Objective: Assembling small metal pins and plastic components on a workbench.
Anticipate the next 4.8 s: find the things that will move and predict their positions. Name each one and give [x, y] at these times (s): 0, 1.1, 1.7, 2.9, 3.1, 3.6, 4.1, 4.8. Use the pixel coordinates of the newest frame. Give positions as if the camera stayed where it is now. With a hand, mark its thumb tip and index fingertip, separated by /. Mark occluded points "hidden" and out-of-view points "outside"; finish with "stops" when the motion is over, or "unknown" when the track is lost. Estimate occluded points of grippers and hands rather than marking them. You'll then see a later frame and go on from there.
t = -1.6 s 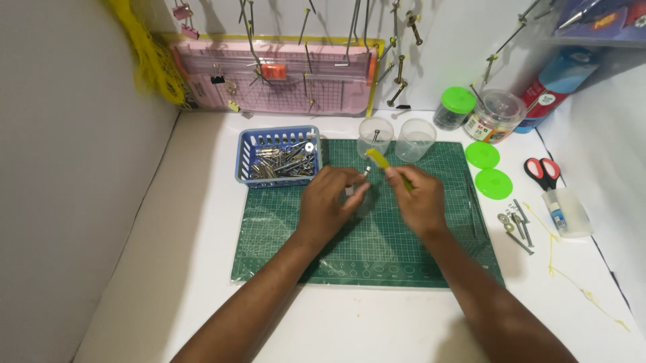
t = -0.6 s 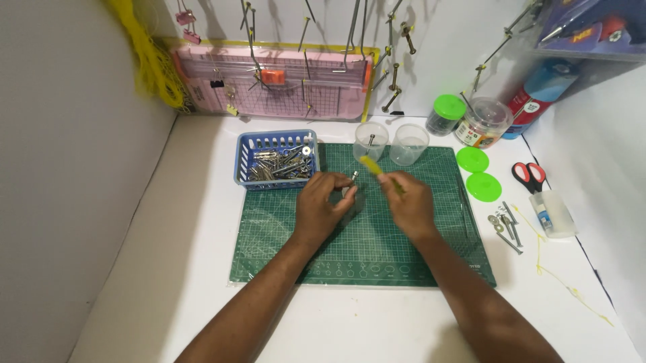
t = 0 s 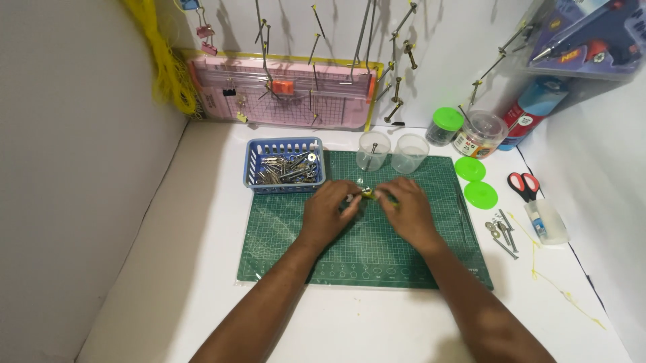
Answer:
short silver bolt: [363, 192] [374, 140] hidden hidden hidden hidden hidden hidden
left hand: [359, 200]/[357, 191] [358, 169]/[349, 133] [353, 171]/[353, 139] [271, 183]/[268, 174] [272, 190]/[264, 182] [257, 184]/[248, 156] [267, 187]/[267, 168] [268, 186]/[265, 164]
right hand: [378, 195]/[378, 188] [379, 139]/[381, 132] [373, 151]/[373, 151] [302, 161]/[300, 156] [295, 165]/[293, 163] [302, 170]/[298, 170] [304, 168]/[300, 165] [326, 156]/[323, 154]

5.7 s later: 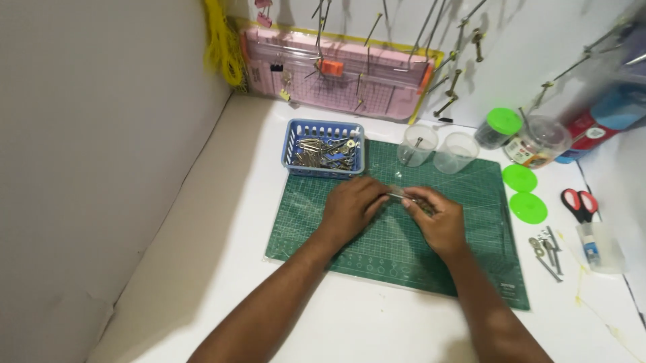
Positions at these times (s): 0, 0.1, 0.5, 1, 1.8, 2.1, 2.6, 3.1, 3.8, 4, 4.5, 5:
long silver bolt: [402, 197] [401, 201] [381, 169] [378, 161] [378, 165] [376, 165] [376, 168] [380, 168] [375, 162] [379, 166] [377, 160] [382, 161]
left hand: [388, 200]/[388, 190] [388, 201]/[389, 189] [321, 142]/[324, 135] [344, 149]/[346, 148] [362, 158]/[369, 152] [361, 158]/[369, 152] [362, 159]/[369, 152] [364, 160]/[370, 152] [366, 163]/[372, 154] [365, 162]/[370, 153] [373, 162]/[379, 150] [371, 158]/[374, 147]
right hand: [406, 204]/[408, 191] [398, 206]/[399, 193] [376, 175]/[378, 166] [371, 163]/[373, 154] [374, 168]/[378, 157] [373, 170]/[376, 158] [372, 168]/[375, 163] [373, 168]/[381, 164] [379, 165]/[379, 164] [373, 168]/[380, 162] [390, 165]/[378, 164] [383, 168]/[386, 162]

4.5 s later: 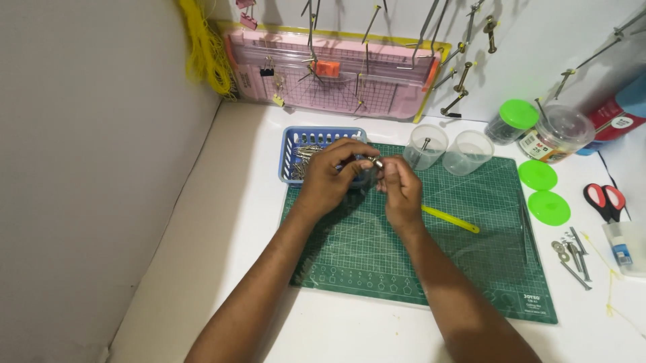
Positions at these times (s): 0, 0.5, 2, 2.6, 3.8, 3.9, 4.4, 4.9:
yellow toothbrush: [447, 218] [447, 218] [469, 197] [460, 192] [428, 194] [427, 198] [433, 192] [438, 202]
long silver bolt: [373, 161] [380, 161] [410, 191] [417, 201] [396, 177] [401, 178] [404, 190] [403, 183]
small metal nut: hidden hidden [417, 182] hidden [406, 163] [412, 165] [415, 170] [419, 176]
left hand: [369, 164]/[375, 151] [367, 159]/[370, 147] [408, 202]/[410, 188] [418, 216]/[422, 195] [392, 195]/[394, 184] [393, 196]/[395, 185] [399, 202]/[400, 191] [391, 193]/[393, 181]
right hand: [389, 165]/[375, 165] [381, 168]/[384, 162] [476, 198]/[467, 197] [434, 197]/[431, 195] [433, 199]/[428, 192] [426, 203]/[425, 195] [432, 199]/[429, 192] [436, 205]/[440, 195]

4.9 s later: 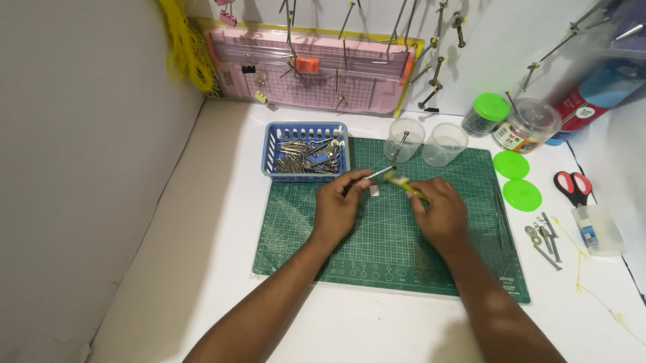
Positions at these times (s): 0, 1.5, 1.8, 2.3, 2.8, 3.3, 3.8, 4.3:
yellow toothbrush: [412, 191] [408, 199] [408, 199] [408, 199] [408, 199] [408, 199] [415, 207] [405, 197]
long silver bolt: [378, 173] [395, 191] [394, 194] [396, 192] [391, 191] [383, 184] [379, 176] [383, 176]
small metal nut: [394, 166] [415, 187] [412, 193] [413, 191] [409, 190] [420, 188] stops
left hand: [367, 183]/[369, 172] [386, 199]/[386, 191] [388, 201]/[388, 191] [382, 196]/[385, 191] [374, 185]/[380, 196] [373, 190]/[374, 182] [376, 192]/[370, 185] [376, 195]/[370, 189]
right hand: [412, 194]/[415, 184] [416, 189]/[410, 176] [414, 190]/[409, 189] [411, 199]/[410, 185] [412, 199]/[411, 188] [417, 193]/[417, 179] [416, 209]/[421, 204] [412, 201]/[409, 197]

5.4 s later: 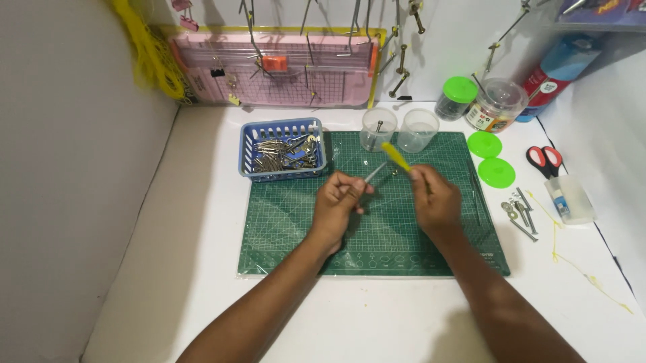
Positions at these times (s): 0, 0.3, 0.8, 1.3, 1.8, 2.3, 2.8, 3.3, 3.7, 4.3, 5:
yellow toothbrush: [403, 163] [399, 168] [382, 175] [397, 166] [395, 174] [393, 170] [401, 166] [412, 158] [412, 155] [381, 177] [379, 181]
long silver bolt: [373, 173] [364, 170] [365, 164] [368, 168] [366, 171] [367, 171] [368, 167] [390, 185] [389, 184] [374, 154] [364, 166]
left hand: [361, 182]/[361, 185] [355, 179]/[353, 183] [351, 171]/[351, 175] [366, 187]/[359, 182] [358, 188]/[358, 182] [358, 182]/[354, 177] [353, 172]/[353, 178] [380, 192]/[377, 190] [382, 195]/[380, 180] [357, 171]/[354, 171] [358, 184]/[352, 176]
right hand: [412, 176]/[407, 172] [406, 178]/[402, 176] [395, 178]/[393, 174] [406, 174]/[402, 172] [406, 179]/[403, 176] [403, 176]/[399, 174] [410, 176]/[406, 174] [405, 172]/[397, 173] [407, 167]/[402, 177] [393, 179]/[392, 176] [388, 185]/[387, 180]

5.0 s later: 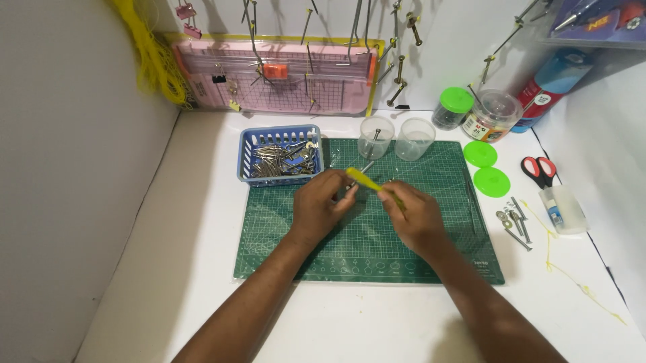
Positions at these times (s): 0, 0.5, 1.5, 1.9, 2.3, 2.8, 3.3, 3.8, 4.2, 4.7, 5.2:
yellow toothbrush: [376, 188] [400, 171] [393, 178] [381, 184] [383, 180] [381, 175] [391, 181] [377, 186] [375, 184] [400, 171] [378, 182]
left hand: [355, 191]/[349, 183] [356, 191]/[349, 182] [352, 179]/[356, 171] [351, 179]/[352, 172] [346, 180]/[353, 182] [351, 182]/[353, 183] [355, 184]/[352, 180] [350, 179]/[351, 184] [360, 188]/[349, 186] [361, 190]/[354, 188] [349, 176]/[350, 184]
right hand: [385, 192]/[384, 187] [399, 182]/[398, 180] [396, 184]/[396, 180] [384, 193]/[386, 186] [392, 188]/[392, 182] [390, 187]/[392, 180] [395, 189]/[395, 182] [389, 189]/[391, 183] [388, 192]/[390, 185] [400, 183]/[399, 176] [388, 189]/[386, 175]

